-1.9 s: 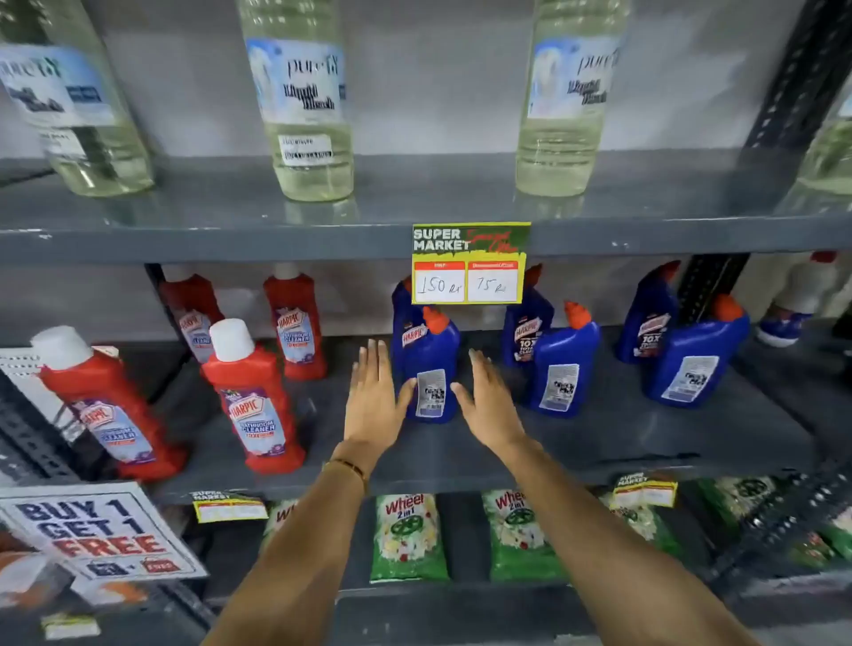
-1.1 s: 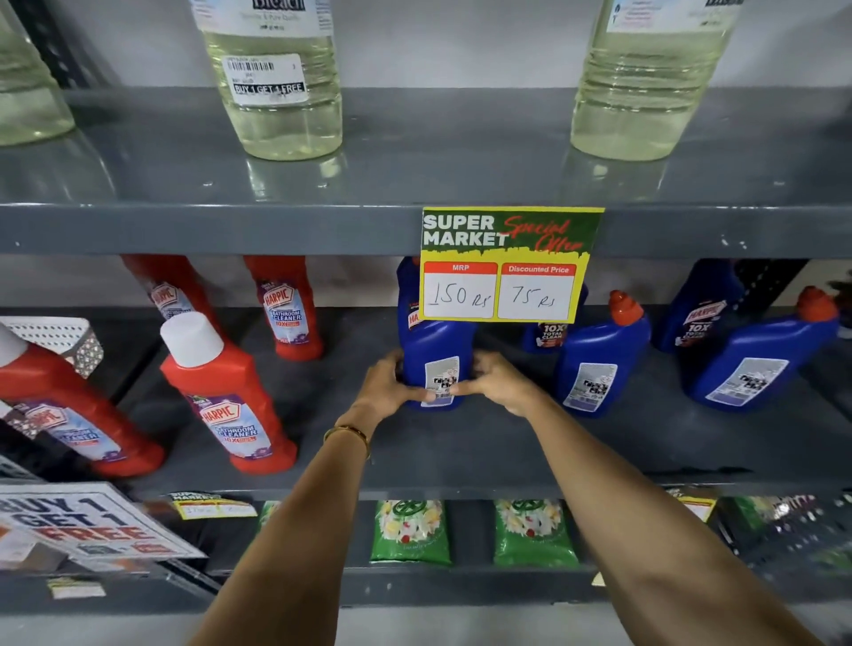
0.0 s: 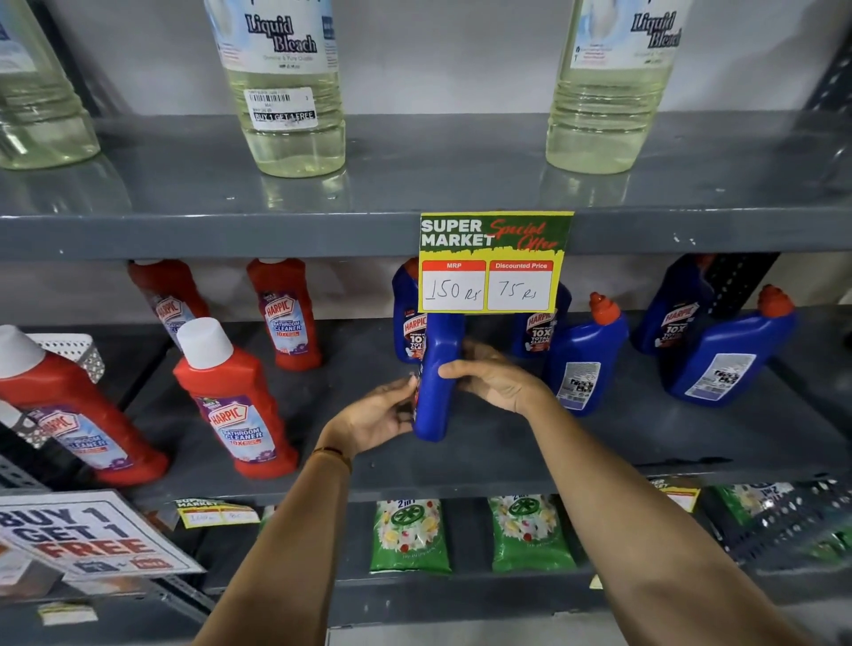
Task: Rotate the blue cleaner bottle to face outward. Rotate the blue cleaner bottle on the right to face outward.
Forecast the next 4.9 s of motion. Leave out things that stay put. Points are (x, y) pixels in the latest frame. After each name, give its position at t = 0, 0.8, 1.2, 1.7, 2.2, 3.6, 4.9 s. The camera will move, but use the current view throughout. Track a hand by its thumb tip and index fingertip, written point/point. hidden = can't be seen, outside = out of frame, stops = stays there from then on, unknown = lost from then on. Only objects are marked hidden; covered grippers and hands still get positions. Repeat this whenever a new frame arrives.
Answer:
blue Harpic cleaner bottle: (584, 360) (584, 360) (584, 360) (584, 360) (583, 359) (600, 345) (571, 357)
left hand: (419, 380)/(435, 382) (430, 405)/(402, 384) (426, 411)/(401, 390) (449, 435)/(428, 427) (557, 398)/(528, 372) (565, 367)/(563, 361) (573, 394)/(537, 377)
right hand: (436, 374)/(429, 348) (445, 380)/(442, 344) (446, 390)/(443, 354) (519, 419)/(536, 400) (589, 398)/(593, 378) (594, 359)/(584, 330) (595, 370)/(584, 336)

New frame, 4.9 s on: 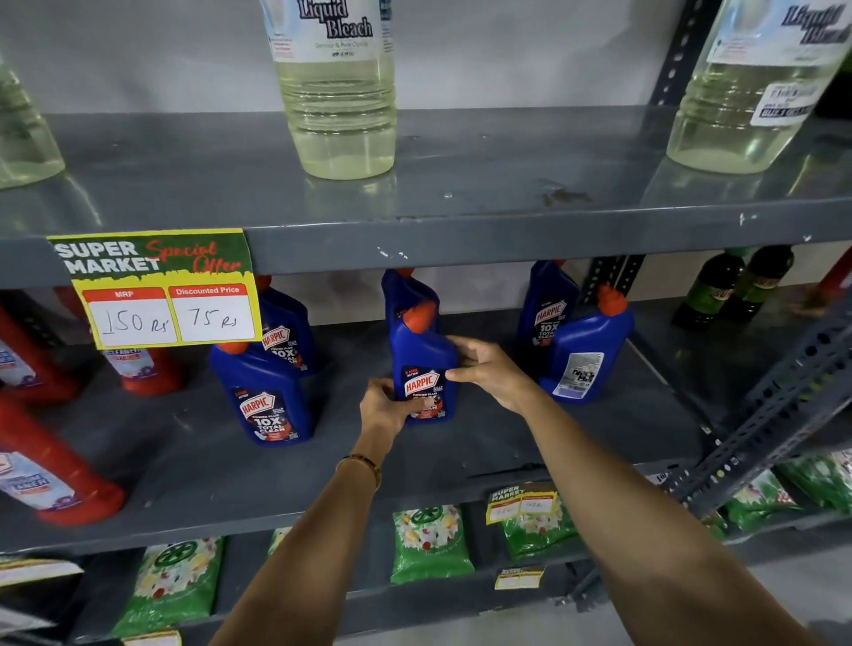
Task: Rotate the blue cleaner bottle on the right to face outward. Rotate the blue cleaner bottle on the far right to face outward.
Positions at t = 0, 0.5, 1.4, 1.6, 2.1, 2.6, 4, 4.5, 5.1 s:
blue Harpic cleaner bottle: (587, 352) (587, 352) (585, 351) (590, 353) (595, 336) (613, 346) (590, 354) (585, 356) (613, 394)
left hand: (431, 403)/(398, 388) (458, 419)/(429, 419) (578, 388)/(555, 360) (580, 389)/(557, 360) (594, 385)/(563, 365) (575, 362)/(581, 364) (578, 397)/(549, 376) (573, 405)/(552, 386) (596, 450)/(572, 429)
right hand: (445, 379)/(441, 342) (503, 409)/(513, 381) (588, 372)/(589, 349) (595, 372)/(594, 350) (596, 350)/(596, 319) (607, 354)/(599, 324) (608, 382)/(594, 352) (586, 404)/(580, 383) (614, 446)/(612, 426)

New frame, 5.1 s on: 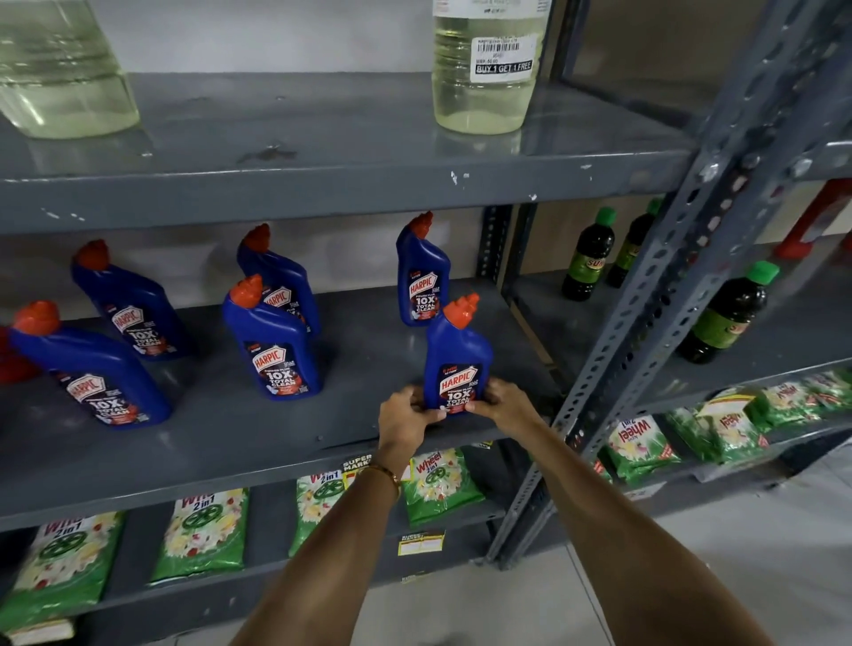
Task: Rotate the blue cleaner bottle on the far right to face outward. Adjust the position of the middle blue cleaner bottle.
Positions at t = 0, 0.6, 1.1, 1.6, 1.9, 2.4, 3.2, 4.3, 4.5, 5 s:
blue Harpic cleaner bottle: (272, 344) (272, 344) (272, 344) (272, 344) (272, 344) (274, 343) (269, 392) stops
left hand: (447, 416)/(430, 397) (449, 422)/(429, 399) (377, 429)/(360, 409) (257, 433)/(243, 413) (247, 407)/(231, 387) (270, 387)/(265, 373) (265, 444)/(258, 420) (102, 478)/(100, 460) (84, 463)/(82, 450) (99, 417)/(99, 401)
right hand: (467, 411)/(471, 393) (468, 415)/(471, 396) (464, 423)/(476, 404) (331, 423)/(356, 411) (298, 397)/(319, 384) (298, 389)/(311, 366) (298, 442)/(314, 422) (228, 481)/(243, 471) (184, 463)/(219, 443) (135, 414)/(162, 389)

